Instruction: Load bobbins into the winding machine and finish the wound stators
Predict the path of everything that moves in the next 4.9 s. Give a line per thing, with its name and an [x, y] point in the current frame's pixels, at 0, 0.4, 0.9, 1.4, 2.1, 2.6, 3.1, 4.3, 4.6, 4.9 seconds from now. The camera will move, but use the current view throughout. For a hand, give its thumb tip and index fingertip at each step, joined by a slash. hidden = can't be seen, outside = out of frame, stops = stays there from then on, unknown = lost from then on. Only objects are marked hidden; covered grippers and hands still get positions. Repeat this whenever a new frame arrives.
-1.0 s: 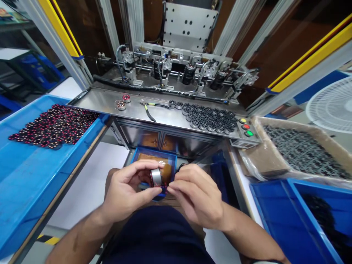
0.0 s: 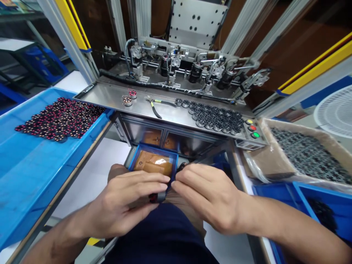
stator with red windings: [157, 197] [151, 183] [123, 162] [116, 159] [138, 163] [139, 165] [138, 168] [143, 178] stops
green and black wire cutters: [156, 105] [156, 105] [156, 105] [156, 105] [163, 190] [161, 190] [164, 189] [161, 192] [166, 184] [174, 186]
left hand: [151, 203]/[166, 187] [146, 188]/[159, 173] [126, 171]/[123, 151] [121, 166]/[117, 147] [140, 172]/[138, 154] [142, 174]/[140, 156] [138, 173]/[138, 161] [140, 184]/[142, 172] [142, 186]/[144, 175] [144, 188]/[138, 168]
right hand: [185, 191]/[177, 193] [160, 191]/[157, 189] [156, 116]/[158, 103] [157, 110]/[159, 105] [159, 214]/[155, 179] [158, 208]/[151, 177] [165, 202]/[154, 176] [162, 205]/[150, 177] [166, 196]/[157, 172] [174, 199]/[165, 172]

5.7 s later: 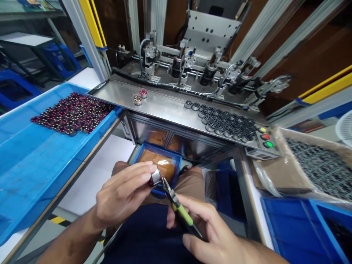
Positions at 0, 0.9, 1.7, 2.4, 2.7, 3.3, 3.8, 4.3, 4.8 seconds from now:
stator with red windings: [155, 177] [154, 178] [53, 158] [78, 132] [75, 131] hidden hidden hidden hidden
green and black wire cutters: [179, 210] [178, 207] [181, 113] [163, 103] [161, 102] [162, 103] stops
stator with copper windings: [137, 99] [137, 99] [137, 99] [137, 99] [137, 99] [137, 99] [128, 99] [124, 124] [156, 175]
left hand: [151, 183]/[158, 174] [149, 182]/[155, 173] [51, 161]/[49, 149] [81, 133]/[78, 128] [82, 135]/[80, 128] [142, 96]/[141, 91] [132, 94]/[130, 90] [130, 133]/[98, 105] [161, 187]/[141, 152]
right hand: [186, 238]/[171, 195] [180, 238]/[177, 235] [175, 124]/[174, 107] [161, 106]/[164, 101] [161, 105]/[164, 102] [161, 107]/[164, 102] [161, 107]/[163, 102] [156, 117]/[155, 115] [174, 178]/[177, 185]

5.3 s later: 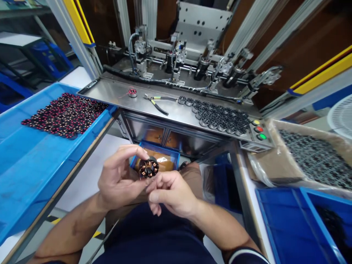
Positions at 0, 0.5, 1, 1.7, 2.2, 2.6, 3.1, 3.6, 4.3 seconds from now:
stator with copper windings: [149, 168] [154, 170] [155, 175] [159, 170] [156, 171] [157, 179] [156, 180] [152, 176] [151, 180]
left hand: [154, 173]/[140, 147] [153, 181]/[146, 148] [157, 186]/[147, 148] [161, 181]/[162, 158] [162, 181]/[161, 161] [158, 185]/[159, 169] [157, 185]/[160, 167] [157, 183]/[156, 163] [156, 189]/[160, 166]
right hand: [149, 199]/[147, 192] [164, 172]/[168, 183] [162, 184]/[168, 188] [165, 184]/[168, 182] [171, 176]/[172, 182] [170, 172]/[170, 179] [170, 167]/[170, 174] [167, 178]/[168, 185] [171, 182]/[169, 175]

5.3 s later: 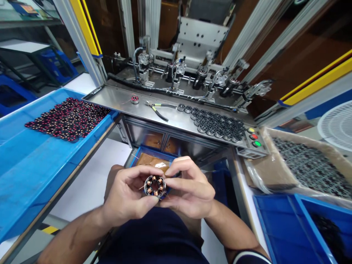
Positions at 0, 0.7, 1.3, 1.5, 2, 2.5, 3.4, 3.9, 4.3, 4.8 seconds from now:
stator with copper windings: [155, 187] [156, 182] [158, 176] [158, 175] [159, 176] [161, 178] [164, 186] [162, 185] [164, 194] [162, 185]
left hand: [160, 198]/[163, 174] [162, 192]/[157, 169] [154, 196]/[162, 170] [151, 185]/[164, 172] [140, 186]/[140, 182] [153, 191]/[159, 175] [162, 196]/[167, 176] [159, 197]/[163, 172] [140, 186]/[161, 167] [145, 188]/[150, 162]
right hand: [163, 205]/[165, 183] [171, 190]/[168, 185] [173, 178]/[168, 181] [171, 177]/[166, 180] [173, 172]/[169, 179] [173, 182]/[171, 186] [175, 197]/[181, 188] [173, 192]/[171, 188] [177, 188]/[174, 191] [183, 179]/[178, 188]

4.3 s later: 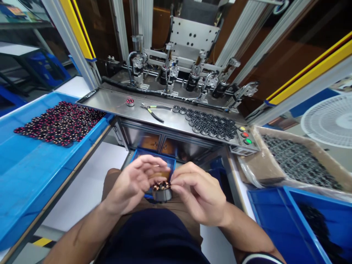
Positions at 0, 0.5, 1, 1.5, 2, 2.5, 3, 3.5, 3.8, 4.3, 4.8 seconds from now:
stator with copper windings: [162, 191] [160, 183] [161, 178] [168, 175] [168, 176] [160, 168] [168, 178] [163, 179] [163, 178] [165, 185] [154, 185]
left hand: [138, 185]/[158, 167] [143, 187]/[147, 162] [153, 196]/[153, 168] [164, 176]/[176, 172] [166, 188]/[167, 168] [160, 183]/[154, 168] [161, 200]/[153, 153] [164, 191]/[167, 168] [163, 191]/[166, 168] [156, 193]/[171, 176] [148, 194]/[160, 179]
right hand: [174, 186]/[171, 188] [179, 176]/[175, 185] [181, 172]/[179, 183] [183, 173]/[183, 179] [181, 174]/[180, 180] [163, 183]/[163, 191] [169, 192]/[163, 172] [168, 196]/[172, 175] [173, 187]/[173, 190] [177, 196]/[179, 193] [170, 216]/[171, 190]

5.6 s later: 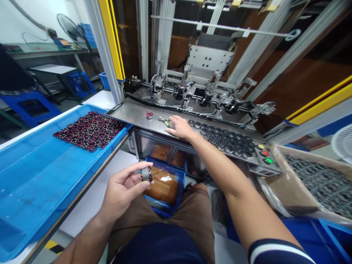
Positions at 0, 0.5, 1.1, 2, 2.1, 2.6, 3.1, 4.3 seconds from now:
green and black wire cutters: [167, 123] [183, 124] [182, 205] [179, 204] [178, 204] [180, 202] [178, 200] [190, 215]
stator with copper windings: [146, 175] [146, 173] [162, 177] [161, 180] [160, 181] [161, 183] [163, 186] [163, 187]
left hand: [148, 182]/[147, 163] [147, 182]/[147, 163] [165, 186]/[163, 167] [159, 184]/[162, 175] [159, 185]/[162, 175] [159, 188]/[162, 177] [160, 192]/[165, 182] [157, 196]/[160, 182]
right hand: [166, 128]/[170, 118] [185, 121]/[179, 126] [178, 222]/[174, 189] [179, 221]/[170, 188] [178, 221]/[170, 189] [179, 216]/[172, 186] [177, 216]/[170, 187] [200, 249]/[184, 202]

